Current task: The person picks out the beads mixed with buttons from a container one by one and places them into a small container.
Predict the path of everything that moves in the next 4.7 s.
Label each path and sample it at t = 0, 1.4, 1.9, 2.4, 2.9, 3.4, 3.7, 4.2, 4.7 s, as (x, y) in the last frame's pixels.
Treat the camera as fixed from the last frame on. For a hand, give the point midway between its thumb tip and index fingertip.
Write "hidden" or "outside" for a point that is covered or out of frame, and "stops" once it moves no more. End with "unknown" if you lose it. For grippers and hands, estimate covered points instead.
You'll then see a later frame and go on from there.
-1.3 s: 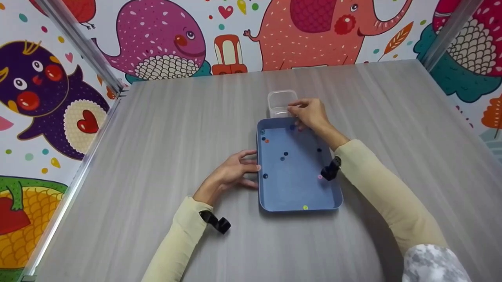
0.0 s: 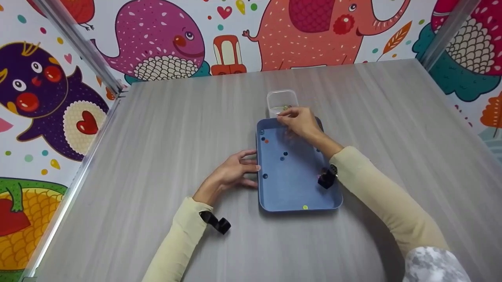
translucent light blue bead: (262, 132) (262, 132) hidden hidden hidden (261, 133) (262, 131) (263, 131) (269, 124)
right hand: (278, 121) (268, 131) (264, 132) (262, 134) (262, 136) (262, 136) (262, 136) (262, 135) (269, 128)

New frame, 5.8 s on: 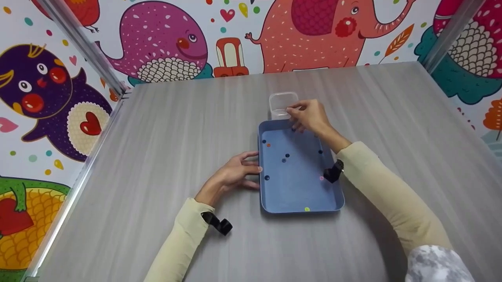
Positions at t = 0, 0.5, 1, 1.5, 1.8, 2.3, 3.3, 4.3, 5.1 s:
right hand: (287, 114) (292, 110) (293, 111) (293, 111) (294, 109) (297, 111) (327, 144) (326, 154) (328, 153)

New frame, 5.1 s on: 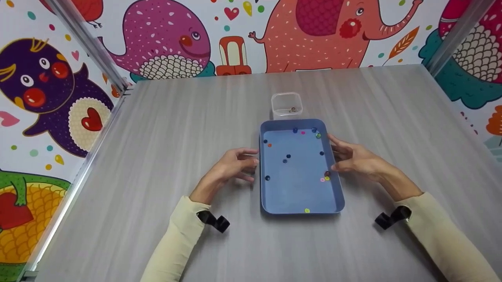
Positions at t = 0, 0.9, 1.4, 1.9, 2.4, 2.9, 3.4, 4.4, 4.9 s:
left hand: (258, 161) (273, 147) (274, 142) (284, 138) (287, 133) (290, 134) (292, 134) stops

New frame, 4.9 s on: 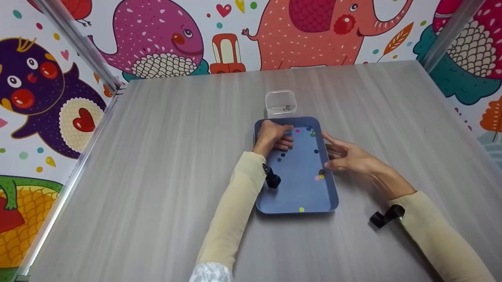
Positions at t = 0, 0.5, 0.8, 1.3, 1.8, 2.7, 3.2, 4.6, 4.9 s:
dark blue bead: (291, 128) (290, 129) (290, 129) (290, 129) (294, 129) (292, 120) (286, 112) (277, 104) (276, 106)
left hand: (289, 134) (289, 134) (288, 134) (288, 135) (291, 135) (289, 124) (283, 119) (275, 108) (274, 109)

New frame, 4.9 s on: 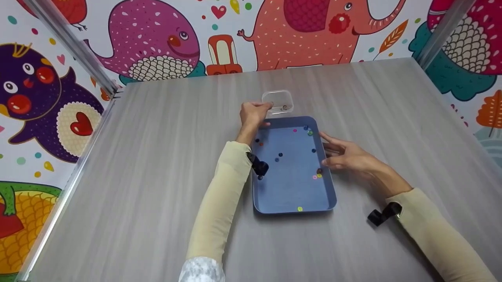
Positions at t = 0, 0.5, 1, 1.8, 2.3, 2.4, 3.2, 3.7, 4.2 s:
left hand: (271, 109) (269, 110) (272, 112) (286, 117) (290, 121) (291, 121) (298, 129) (299, 130) (302, 131)

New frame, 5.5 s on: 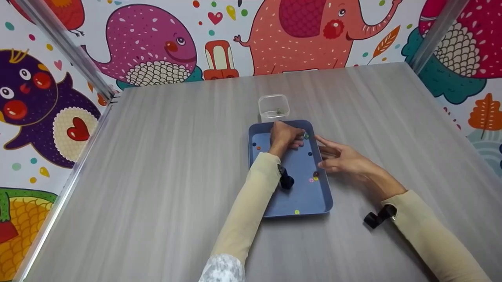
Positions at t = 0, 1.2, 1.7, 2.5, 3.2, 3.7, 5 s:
dark blue bead: (304, 132) (301, 130) (301, 127) (298, 122) (286, 114) (275, 112) (270, 113)
left hand: (302, 136) (300, 136) (298, 133) (296, 126) (284, 119) (273, 118) (269, 117)

